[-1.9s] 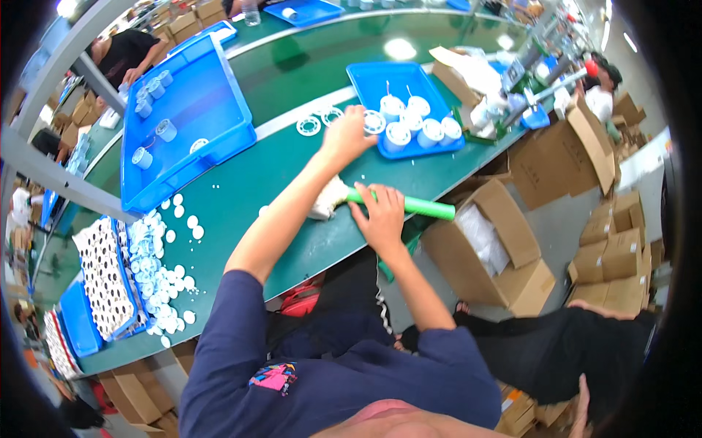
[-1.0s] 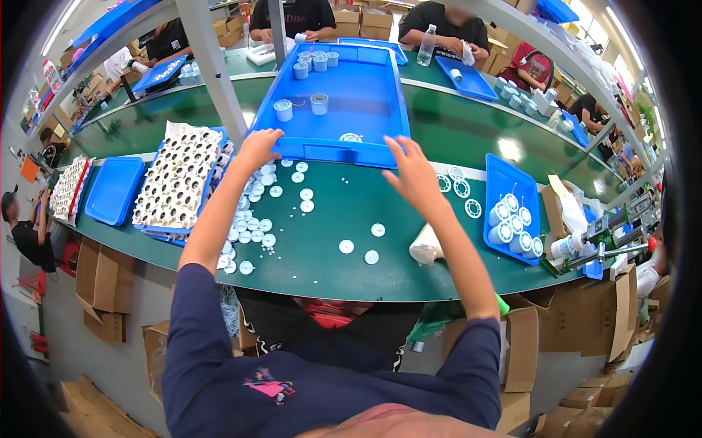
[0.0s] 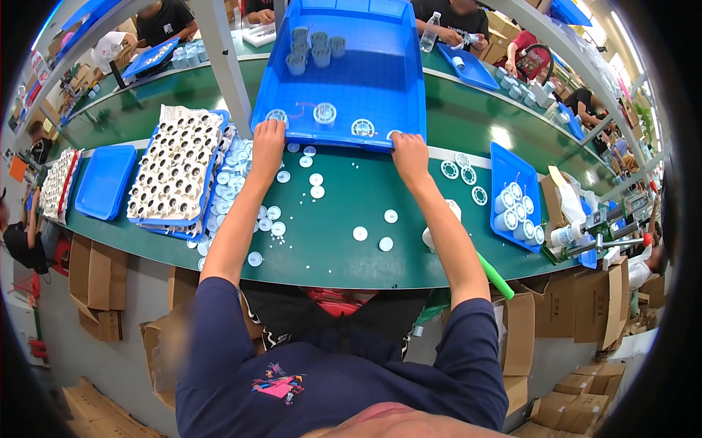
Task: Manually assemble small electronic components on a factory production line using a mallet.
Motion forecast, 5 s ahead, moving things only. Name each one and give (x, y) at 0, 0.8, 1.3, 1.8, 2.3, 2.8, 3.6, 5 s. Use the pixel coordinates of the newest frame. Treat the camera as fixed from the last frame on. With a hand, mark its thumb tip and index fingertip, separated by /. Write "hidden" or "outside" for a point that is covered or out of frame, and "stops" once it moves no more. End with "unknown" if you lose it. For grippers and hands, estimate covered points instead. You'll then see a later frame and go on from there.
large blue plastic bin: (344, 77) (340, 87) stops
bunch of three light blue wired housings: hidden (350, 118) (341, 113) (375, 108) (312, 219) (335, 211) stops
bunch of light blue wired housings: hidden (309, 111) (309, 111) (319, 112) (322, 113) (322, 112) (319, 111) (289, 253)
left hand: (281, 136)/(283, 128) (299, 126)/(289, 115) (309, 124)/(311, 106) (310, 126)/(313, 100) (305, 122)/(320, 106) (303, 118)/(324, 107) (305, 122)/(317, 112) (281, 271)/(295, 256)
right hand: (396, 144)/(395, 143) (379, 130)/(377, 119) (344, 124)/(344, 112) (379, 114)/(378, 100) (323, 232)/(312, 217) (345, 223)/(329, 204) (336, 232)/(339, 205) (303, 228)/(308, 196)

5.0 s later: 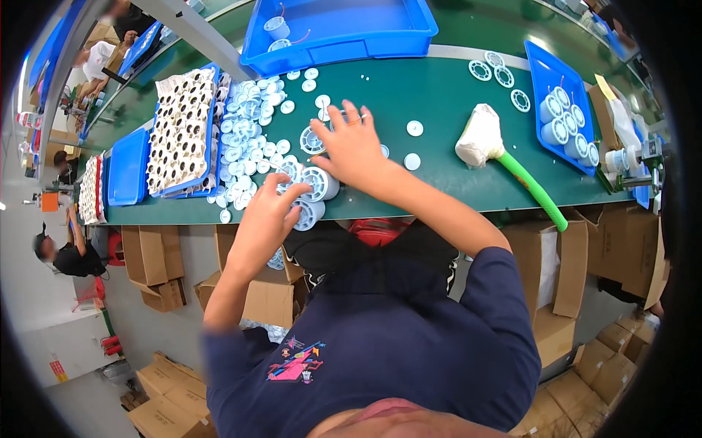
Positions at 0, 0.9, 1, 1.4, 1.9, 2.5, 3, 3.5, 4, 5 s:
light blue cylindrical housing with orange wire: (316, 183) (346, 180) (351, 179) (411, 182) (414, 178) (416, 179) (418, 181) (419, 185) (420, 181) (436, 173)
light blue cylindrical housing with orange wire: (305, 214) (324, 206) stops
light blue slotted plastic ring: (520, 101) (520, 101) (520, 101) (520, 101) (520, 101) (498, 140) (469, 190) (424, 186) (424, 181) (444, 174)
small white plastic disc: (411, 161) (412, 174) (413, 176) (413, 182) (416, 179) (418, 180) (418, 181) (422, 184) (421, 180) hidden
left hand: (296, 209)/(308, 191) (321, 216)/(313, 193) (325, 250)/(317, 235) (415, 212)/(398, 173) (422, 195)/(406, 161) (427, 196)/(405, 164) (431, 197)/(407, 164) (429, 198)/(410, 167) (428, 195)/(409, 165) (450, 190)/(430, 150)
right hand: (318, 158)/(316, 122) (356, 200)/(345, 182) (364, 201)/(355, 181) (418, 206)/(413, 182) (449, 133)/(450, 117) (498, 135)/(495, 151) (458, 204)/(474, 180) (415, 203)/(428, 168) (418, 198)/(432, 164) (520, 163)/(512, 163)

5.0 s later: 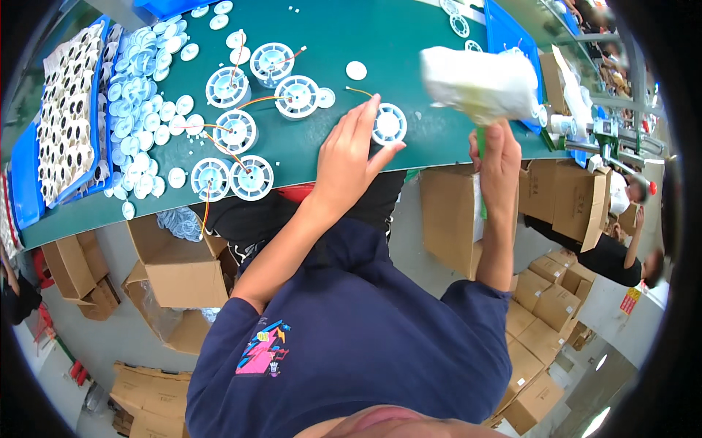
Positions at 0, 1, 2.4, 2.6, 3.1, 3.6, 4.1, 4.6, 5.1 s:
green-handled mallet with white wrapped head: (480, 115) (430, 122) (436, 84) stops
light blue cylindrical housing with orange wire: (386, 125) (382, 129) (530, 84) (510, 70) (511, 67) (507, 79) stops
light blue cylindrical housing with orange wire: (251, 177) (251, 177) (251, 177) (251, 177) (251, 177) (251, 177) (251, 177) (251, 177) (343, 167)
handful of small white discs: hidden hidden hidden hidden hidden (145, 77) (139, 60) outside (455, 74)
left hand: (398, 144)/(376, 97) (385, 145)/(354, 84) (390, 191)/(385, 179) (360, 233)/(355, 224) (165, 170)/(117, 177) (154, 187)/(130, 185) (269, 221)/(236, 204) (293, 185)/(238, 165) (348, 176)/(319, 145)
right hand: (483, 121)/(471, 119) (427, 139)/(437, 110) (506, 72)/(514, 69) (509, 68)/(520, 64) (501, 62)/(523, 59) (144, 126)/(129, 75) (142, 85)/(136, 71) outside (454, 59)/(448, 57)

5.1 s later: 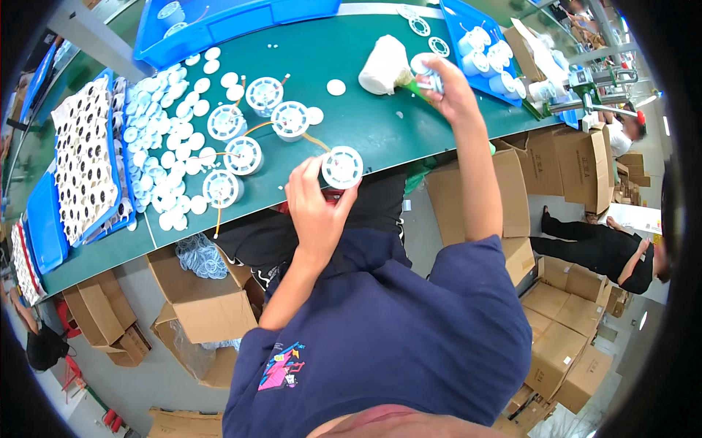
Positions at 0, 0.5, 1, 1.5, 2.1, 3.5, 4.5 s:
green-handled mallet with white wrapped head: (409, 82) (409, 82) (409, 82) (409, 82) (409, 82) (409, 82) (422, 121)
light blue cylindrical housing with orange wire: (341, 168) (358, 145) (362, 142) stops
light blue slotted plastic ring: (439, 46) (439, 46) (439, 46) (439, 46) (439, 48) (360, 134) (362, 138)
left hand: (352, 182)/(320, 157) (365, 162)/(349, 125) (373, 160)/(351, 125) (373, 159)/(352, 126) (369, 160)/(348, 124) (373, 158)/(349, 121) (373, 156)/(343, 115)
right hand: (424, 59)/(419, 58) (419, 61)/(422, 60) (427, 68)/(432, 63) (364, 135)/(362, 124) (429, 58)/(434, 50) (384, 124)/(391, 94) (428, 130)/(431, 142)

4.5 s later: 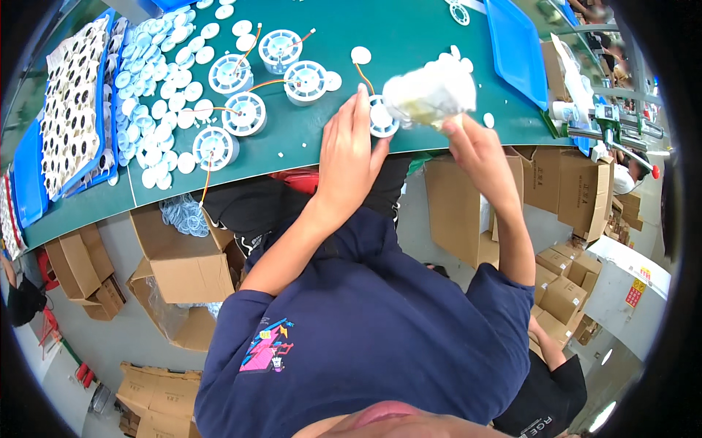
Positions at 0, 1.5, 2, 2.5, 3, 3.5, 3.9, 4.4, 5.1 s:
green-handled mallet with white wrapped head: (444, 109) (466, 86) (459, 78) (488, 84) (481, 53) stops
light blue cylindrical housing with orange wire: (381, 116) (400, 89) (399, 84) (365, 123) (394, 96) (526, 61) hidden hidden hidden
light blue slotted plastic ring: (382, 115) (394, 94) (396, 91) (369, 123) (398, 92) hidden hidden hidden hidden
left hand: (384, 135)/(361, 85) (404, 114)/(378, 75) (407, 111)/(384, 69) (365, 139)/(353, 95) (394, 119)/(380, 78) (352, 199)/(347, 185) (212, 226)/(206, 227) (187, 198)/(188, 222) (181, 195)/(190, 216)
right hand: (450, 120)/(448, 133) (461, 72)/(453, 82) (455, 72)/(452, 74) (482, 80)/(496, 77) (432, 82)/(447, 51) (518, 55)/(531, 48) (494, 49)/(503, 42) (195, 210)/(162, 198) (209, 210)/(170, 180)

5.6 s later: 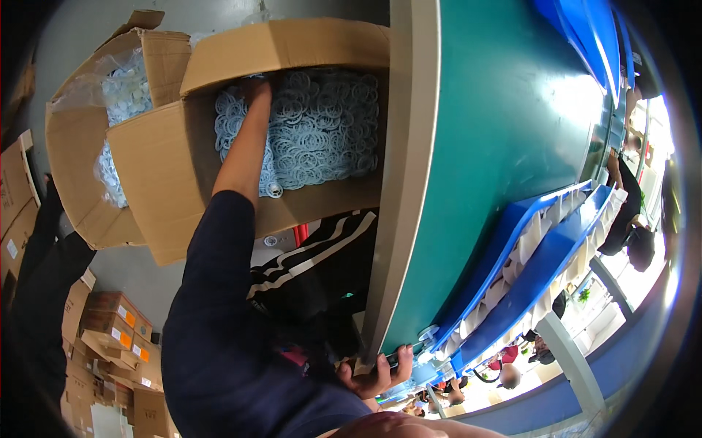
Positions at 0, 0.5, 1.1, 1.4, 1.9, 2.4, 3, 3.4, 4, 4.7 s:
handful of light blue plastic rings: hidden hidden hidden hidden (255, 156) (264, 153) (280, 126) (227, 159) (439, 418) (428, 358)
left hand: (266, 71)/(244, 78) (267, 79)/(240, 82) (276, 121)/(258, 102) (272, 148)/(254, 126) (256, 139)/(224, 135) (262, 149)/(244, 136) (287, 135)/(286, 115) (268, 223)/(253, 180) (418, 427)/outside (430, 362)/(451, 365)
right hand: (339, 364)/(380, 356) (342, 365)/(380, 357) (345, 361)/(378, 349) (308, 354)/(313, 340) (291, 151)/(315, 160) (277, 137)/(303, 132) (288, 126)/(298, 123) (269, 166)/(269, 147) (431, 412)/(446, 403) (427, 376)/(430, 372)

